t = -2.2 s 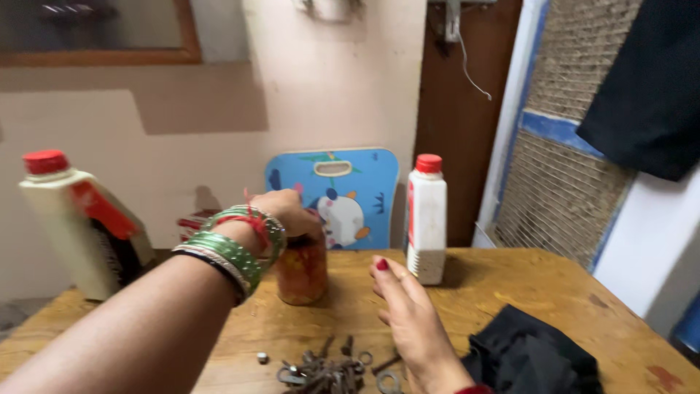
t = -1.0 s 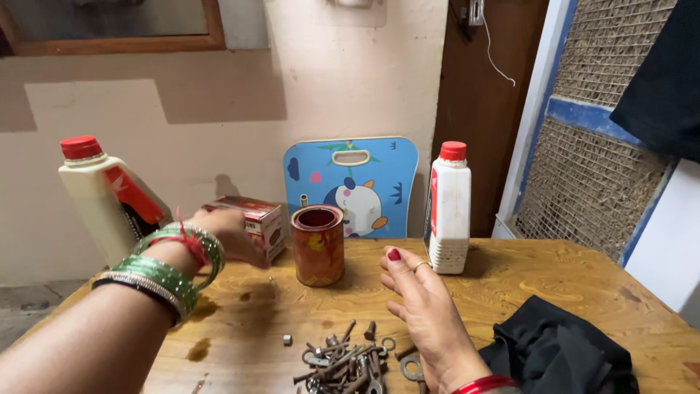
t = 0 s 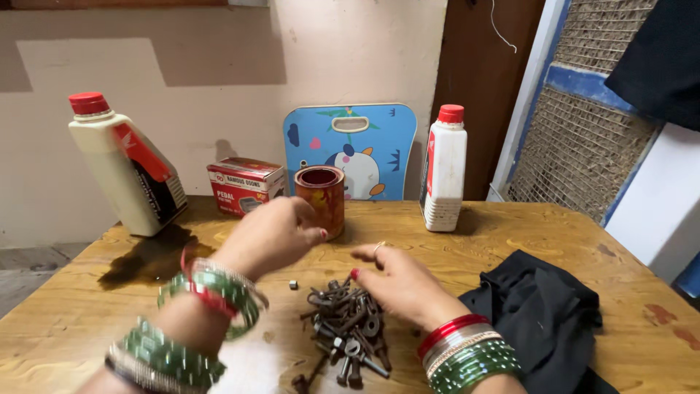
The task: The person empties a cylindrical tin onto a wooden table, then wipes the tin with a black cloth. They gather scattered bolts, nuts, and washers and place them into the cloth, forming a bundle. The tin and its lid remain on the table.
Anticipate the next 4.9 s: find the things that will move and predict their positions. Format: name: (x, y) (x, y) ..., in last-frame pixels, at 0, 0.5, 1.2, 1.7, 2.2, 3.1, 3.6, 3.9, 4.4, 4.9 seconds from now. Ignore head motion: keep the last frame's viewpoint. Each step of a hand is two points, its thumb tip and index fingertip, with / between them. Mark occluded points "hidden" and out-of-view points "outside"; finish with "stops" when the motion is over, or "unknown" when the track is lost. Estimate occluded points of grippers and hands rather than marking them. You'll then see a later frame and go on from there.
black cloth: (538, 323) (538, 323) (553, 347) (577, 352) (608, 346) (599, 367) (599, 367) (599, 367) (599, 367) (575, 359)
pile of bolts, nuts and washers: (345, 326) (365, 326) (358, 326) (358, 326) (358, 326) (371, 320) (367, 322) (365, 323) (378, 340) (378, 340)
left hand: (322, 235)/(313, 223) (333, 325)/(352, 290) outside/(463, 362) outside/(465, 364) outside/(477, 380) (369, 328)/(352, 279) (361, 336)/(351, 287) (368, 345)/(346, 291) (380, 304)/(361, 249) (383, 268)/(365, 228)
right hand: (355, 272)/(353, 251) (384, 320)/(381, 268) (514, 360)/(509, 300) (519, 322)/(526, 266) (470, 314)/(476, 261) (407, 319)/(420, 278) (375, 339)/(377, 285) (388, 336)/(396, 293) (508, 290)/(547, 251) (586, 318)/(595, 293)

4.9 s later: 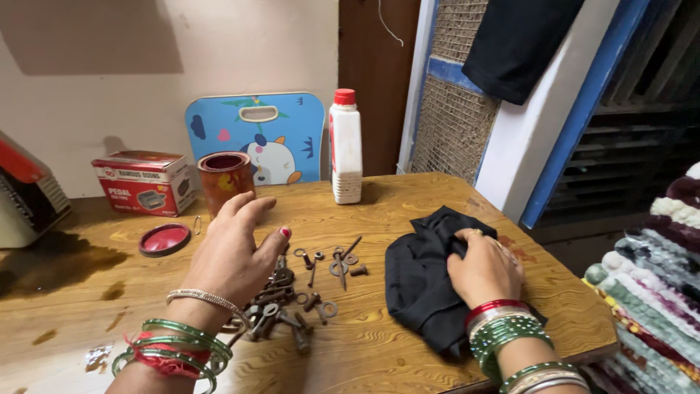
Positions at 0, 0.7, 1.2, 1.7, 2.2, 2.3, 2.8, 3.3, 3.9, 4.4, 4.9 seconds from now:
black cloth: (443, 282) (444, 284) (432, 268) (375, 291) (167, 309) (169, 308) (216, 303) (232, 304) (302, 314) (253, 296) (281, 293)
long rusty nail: (340, 270) (340, 270) (340, 270) (340, 270) (340, 270) (340, 270) (337, 263) (333, 255) (353, 238) (371, 222) hidden
left hand: (284, 231)/(266, 199) (290, 224)/(277, 197) (281, 219)/(272, 196) (346, 239)/(359, 212) (168, 227)/(198, 226) (162, 224)/(191, 226) (216, 217)/(228, 244) (243, 216)/(219, 207) (310, 257)/(295, 231) (255, 246)/(243, 233) (301, 251)/(281, 238)
right hand: (454, 254)/(460, 235) (461, 233)/(493, 207) (464, 212)/(467, 206) (406, 206)/(386, 200) (344, 240)/(343, 241) (352, 242)/(354, 243) (331, 253)/(340, 250) (338, 222)/(334, 222) (325, 229)/(312, 226) (393, 204)/(381, 202) (308, 216)/(295, 214)

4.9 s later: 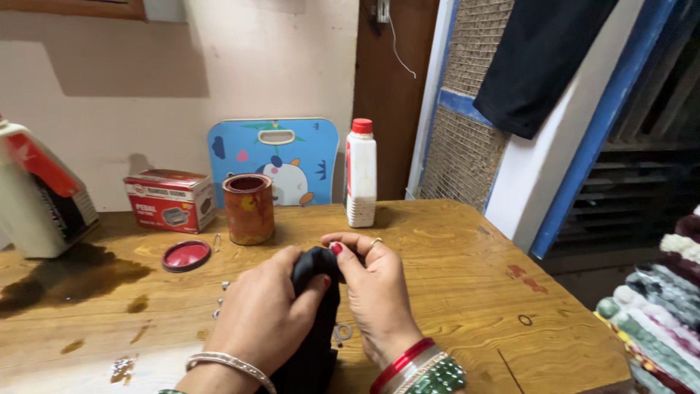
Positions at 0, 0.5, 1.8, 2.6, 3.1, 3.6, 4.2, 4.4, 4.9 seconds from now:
black cloth: (312, 323) (314, 335) (310, 333) (312, 301) (302, 313) (334, 323) (330, 354) (290, 323) (319, 340)
long rusty nail: hidden hidden (345, 269) (336, 266) (330, 264) (344, 264) (362, 264) (344, 267) (374, 261)
left hand: (326, 281)/(306, 266) (333, 280)/(311, 257) (325, 271)/(311, 262) (315, 262)/(298, 233) (283, 254)/(278, 245) (347, 278)/(329, 259) (344, 300)/(330, 278) (285, 258)/(272, 239) (329, 296)/(316, 260)
right hand: (333, 246)/(321, 244) (337, 255)/(324, 251) (355, 252)/(344, 245) (350, 263)/(339, 253) (341, 267)/(328, 253) (359, 255)/(340, 247) (373, 239)/(362, 236) (364, 249)/(359, 246) (347, 249)/(339, 247)

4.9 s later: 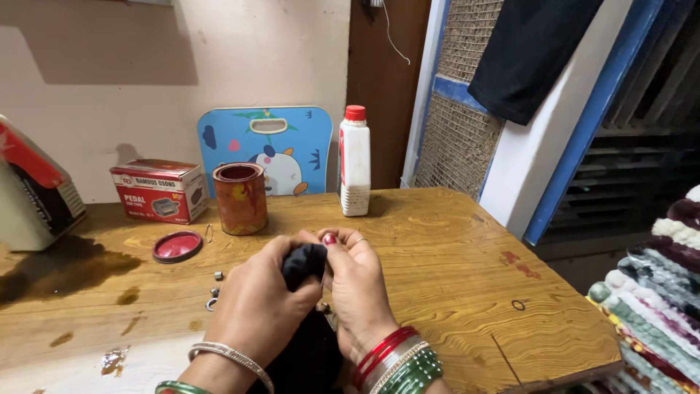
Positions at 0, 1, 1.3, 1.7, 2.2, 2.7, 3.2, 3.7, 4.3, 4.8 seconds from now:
black cloth: (306, 328) (295, 348) (267, 325) (257, 316) (254, 320) (284, 327) (292, 319) (292, 320) (277, 302) (288, 306)
long rusty nail: (361, 248) (416, 238) (431, 249) (451, 264) (478, 284) stops
short rusty bolt: hidden (368, 289) (368, 289) (368, 289) (367, 284) (323, 255) (307, 257) (317, 255) (327, 253) (307, 254)
left hand: (316, 284)/(303, 248) (309, 286)/(295, 273) (275, 270)/(262, 253) (266, 262)/(255, 247) (260, 270)/(254, 253) (287, 247)/(279, 233) (276, 245)/(270, 239) (288, 250)/(281, 245) (271, 246)/(268, 235) (285, 242)/(273, 235)
right hand: (334, 237)/(326, 234) (425, 214)/(421, 211) (469, 245)/(471, 242) (466, 268)/(473, 261) (368, 287)/(360, 274) (333, 252)/(329, 252) (323, 259)/(320, 255) (308, 268)/(299, 257) (341, 253)/(328, 249) (323, 254)/(314, 239)

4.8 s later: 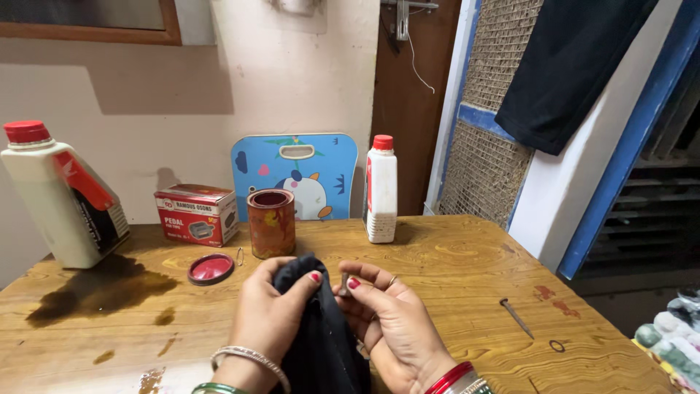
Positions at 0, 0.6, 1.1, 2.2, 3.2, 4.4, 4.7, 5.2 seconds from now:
black cloth: (320, 334) (337, 334) (342, 335) (329, 349) (341, 352) (299, 341) (270, 342) (253, 359)
short rusty bolt: (343, 285) hidden hidden hidden hidden (499, 284) (504, 295) (512, 313)
flat metal washer: (383, 314) (383, 314) (383, 314) (383, 314) (383, 314) (383, 314) (383, 314) (364, 307)
left hand: (318, 270)/(307, 262) (339, 281)/(334, 270) (341, 278)/(331, 266) (319, 275)/(311, 266) (339, 289)/(325, 280) (303, 265)/(294, 267) (275, 271)/(269, 269) (259, 283)/(261, 280)
right hand: (356, 282)/(346, 267) (359, 286)/(349, 286) (357, 281)/(342, 279) (353, 290)/(349, 291) (348, 292)/(340, 282) (491, 286)/(493, 283) (492, 316)/(502, 313) (358, 350)/(355, 332)

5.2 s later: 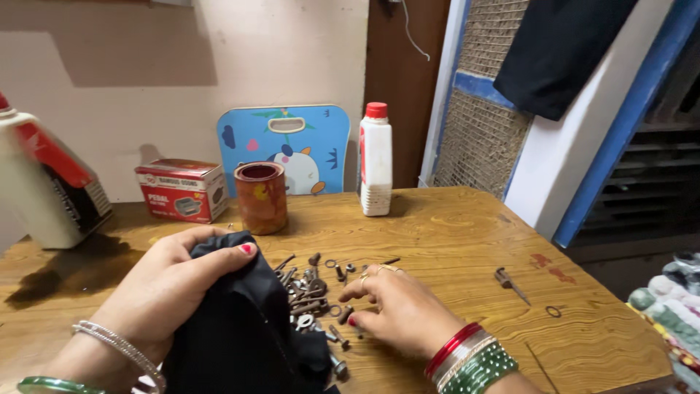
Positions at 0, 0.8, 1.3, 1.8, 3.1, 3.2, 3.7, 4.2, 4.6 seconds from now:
black cloth: (243, 326) (254, 332) (292, 336) (293, 340) outside outside outside outside outside
flat metal washer: (357, 272) (326, 262) hidden hidden hidden hidden hidden hidden hidden
left hand: (246, 250)/(249, 247) (260, 248)/(257, 230) (289, 243)/(288, 237) (286, 250)/(280, 245) (293, 263)/(289, 213) (289, 259)/(276, 206) (274, 265)/(248, 194) (304, 277)/(274, 188) (331, 281)/(298, 186)
right hand: (352, 316)/(348, 298) (335, 269)/(333, 270) (316, 262)/(311, 264) (311, 260)/(306, 263) (326, 238)/(315, 229) (326, 232)/(317, 223) (326, 213)/(312, 202) (351, 207)/(331, 189) (382, 214)/(357, 196)

